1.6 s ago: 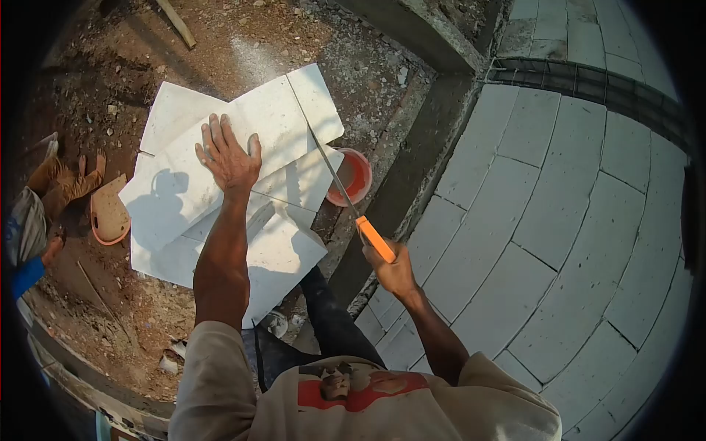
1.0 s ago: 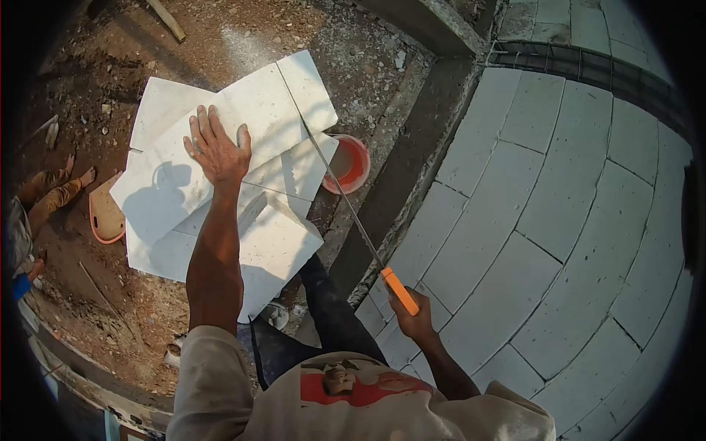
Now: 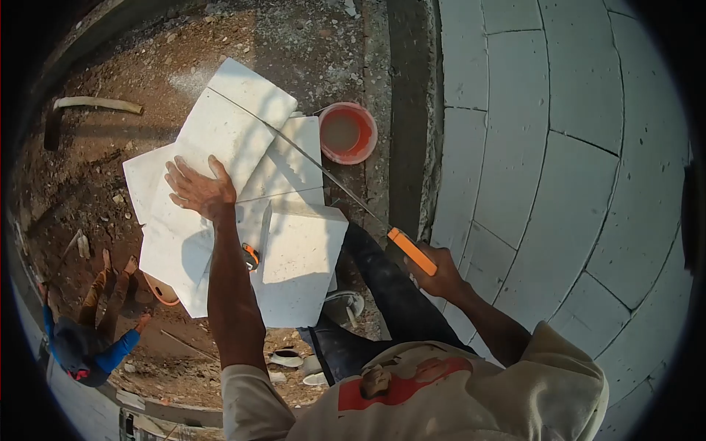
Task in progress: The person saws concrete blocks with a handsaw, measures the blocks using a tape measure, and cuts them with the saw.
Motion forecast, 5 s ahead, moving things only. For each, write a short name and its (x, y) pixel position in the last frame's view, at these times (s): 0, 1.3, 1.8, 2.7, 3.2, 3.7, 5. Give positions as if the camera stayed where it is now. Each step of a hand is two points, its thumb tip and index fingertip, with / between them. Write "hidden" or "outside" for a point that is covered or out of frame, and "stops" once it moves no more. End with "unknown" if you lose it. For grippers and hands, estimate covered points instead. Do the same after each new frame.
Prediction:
handsaw with orange handle: (362, 205) (338, 168) (302, 136) (319, 124) (394, 91) (394, 107) (394, 107)
long white concrete block: (203, 182) (196, 191) (193, 198) (193, 195) (190, 193) (202, 181) (180, 195)
left hand: (214, 158)/(179, 156) (213, 158)/(181, 157) (213, 156)/(182, 154) (213, 156)/(182, 154) (214, 156)/(183, 153) (213, 164)/(178, 166) (221, 331)/(210, 332)
right hand: (401, 253)/(403, 253) (378, 213)/(383, 214) (343, 176)/(342, 176) (344, 150)/(343, 151) (416, 85)/(421, 93) (371, 151)/(373, 131) (157, 231)/(169, 189)

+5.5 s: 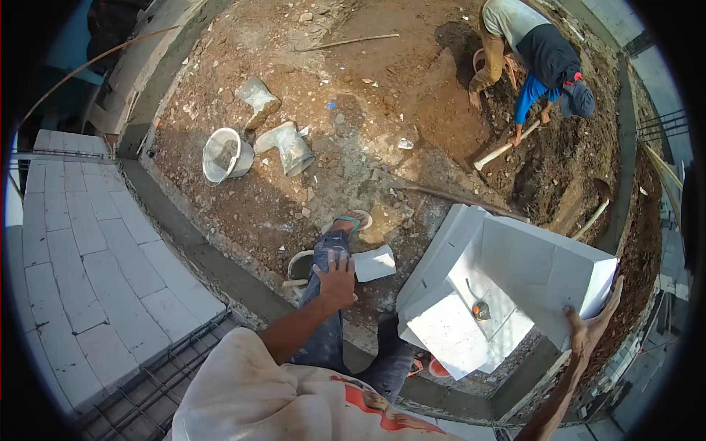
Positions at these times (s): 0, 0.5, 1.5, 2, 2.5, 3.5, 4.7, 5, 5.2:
handsaw with orange handle: (416, 367) (416, 367) (416, 367) (416, 367) (416, 367) (416, 367) (393, 339) (396, 363) (393, 376)
long white concrete block: (543, 276) (416, 121) (249, 107) (249, 107) (249, 107) (249, 107) hidden hidden hidden
speckled white concrete block: (447, 333) (447, 333) (447, 333) (447, 333) (453, 335) (458, 376) (452, 368) (463, 380) (469, 385)
left hand: (357, 295)/(350, 259) (318, 234)/(302, 222) (342, 265)/(330, 247) (422, 313)/(413, 300) (452, 312)/(440, 304) (484, 360)/(490, 337) (490, 350)/(501, 335) stops
right hand: (573, 309)/(621, 278) (343, 86)/(320, 35) (426, 338)/(433, 327) (391, 391)/(395, 389) (464, 376)/(467, 377) (430, 399)/(426, 401) (417, 374)/(415, 374) (424, 397)/(420, 396) (431, 410)/(424, 409)

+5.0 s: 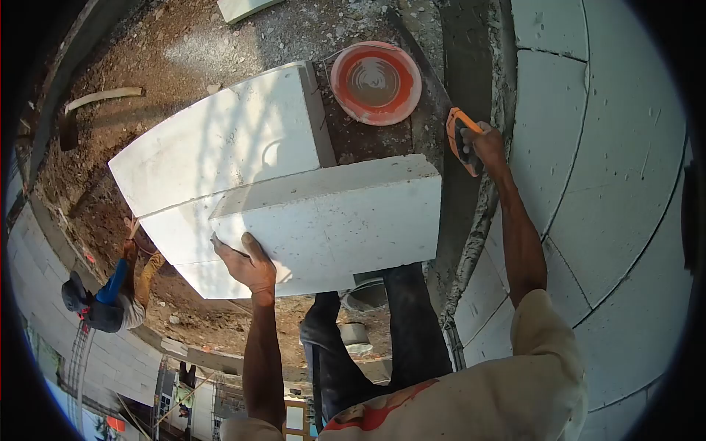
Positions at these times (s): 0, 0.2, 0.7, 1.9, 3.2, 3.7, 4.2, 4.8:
handsaw with orange handle: (446, 108) (464, 144) (450, 223) (427, 431) (359, 384) (362, 370) (365, 354) (363, 359)
speckled white concrete block: (331, 224) (320, 243) (314, 283) (318, 336) (332, 375) (332, 375) (336, 332) (335, 326)
left hand: (247, 234)/(216, 232) (247, 234)/(214, 233) (251, 242)/(214, 241) (275, 261)/(244, 233) (232, 305)/(238, 289) (258, 319)/(239, 292) (260, 294)/(257, 259) (268, 299)/(258, 250)
right hand: (464, 130)/(467, 135) (473, 179)/(477, 184) (417, 257)/(444, 246) outside (362, 437)/(366, 429) (360, 423)/(365, 416) (363, 407)/(364, 401) (363, 412)/(364, 405)

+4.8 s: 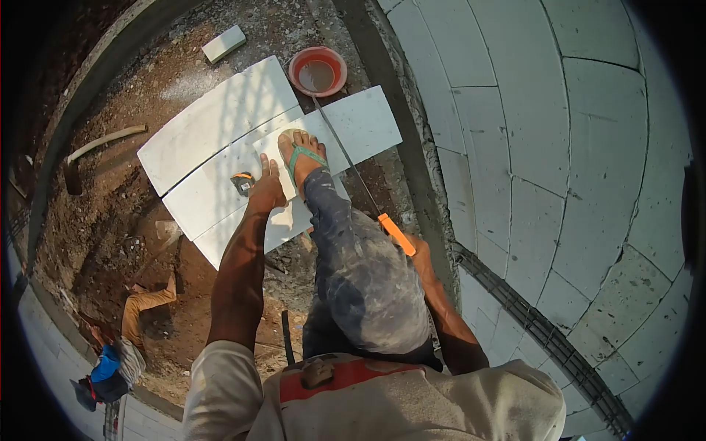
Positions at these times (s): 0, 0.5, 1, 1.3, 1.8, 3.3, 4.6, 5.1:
handsaw with orange handle: (366, 190) (368, 193) (367, 186) (355, 171) (363, 181) (363, 187) (344, 156) (340, 151)
right hand: (387, 229)/(388, 237) (387, 233)/(385, 237) (386, 228)/(386, 227) (377, 213)/(380, 216) (391, 234)/(391, 229) (390, 246)/(392, 247) (364, 197)/(370, 200) (363, 196)/(368, 199)

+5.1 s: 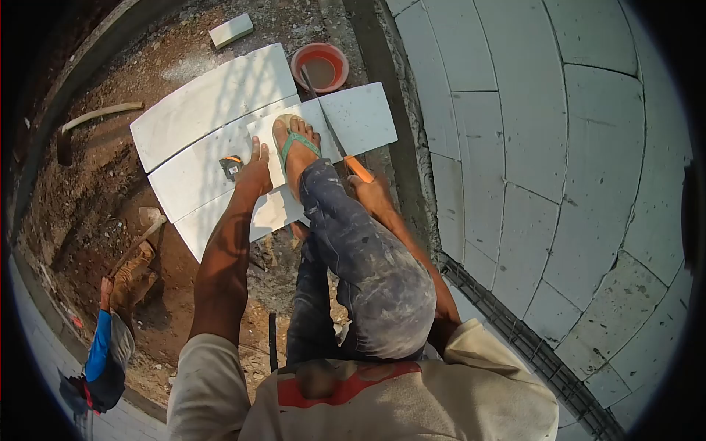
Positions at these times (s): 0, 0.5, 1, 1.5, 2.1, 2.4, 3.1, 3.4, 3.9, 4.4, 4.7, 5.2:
handsaw with orange handle: (335, 139) (337, 145) (343, 154) (341, 148) (335, 127) (356, 166) (336, 131) (364, 185) (359, 181) (360, 185) (333, 127) (369, 198)
right hand: (354, 187)/(359, 191) (356, 199)/(358, 203) (361, 209)/(363, 211) (352, 181)/(365, 182) (350, 146)/(362, 145) (372, 176)/(379, 175) (361, 167)/(370, 168) (275, 129)/(293, 121) (357, 154)/(372, 153) (353, 156)/(368, 158) (350, 147)/(365, 149) (395, 248)/(398, 230)

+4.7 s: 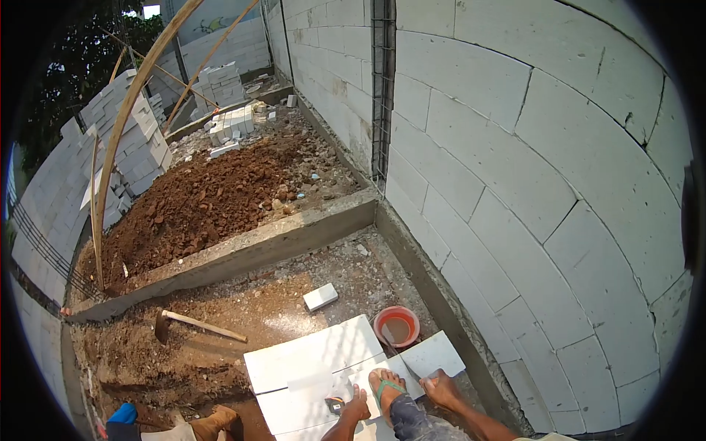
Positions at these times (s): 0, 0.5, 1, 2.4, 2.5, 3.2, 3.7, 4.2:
handsaw with orange handle: (411, 372) (441, 409) (437, 408) (424, 390) (441, 417) (423, 391) stops
right hand: (425, 382)/(437, 381) (464, 433)/(465, 423) (457, 429)/(457, 421) (441, 411)/(440, 405) (458, 439)/(457, 429) (440, 410)/(440, 401) stops

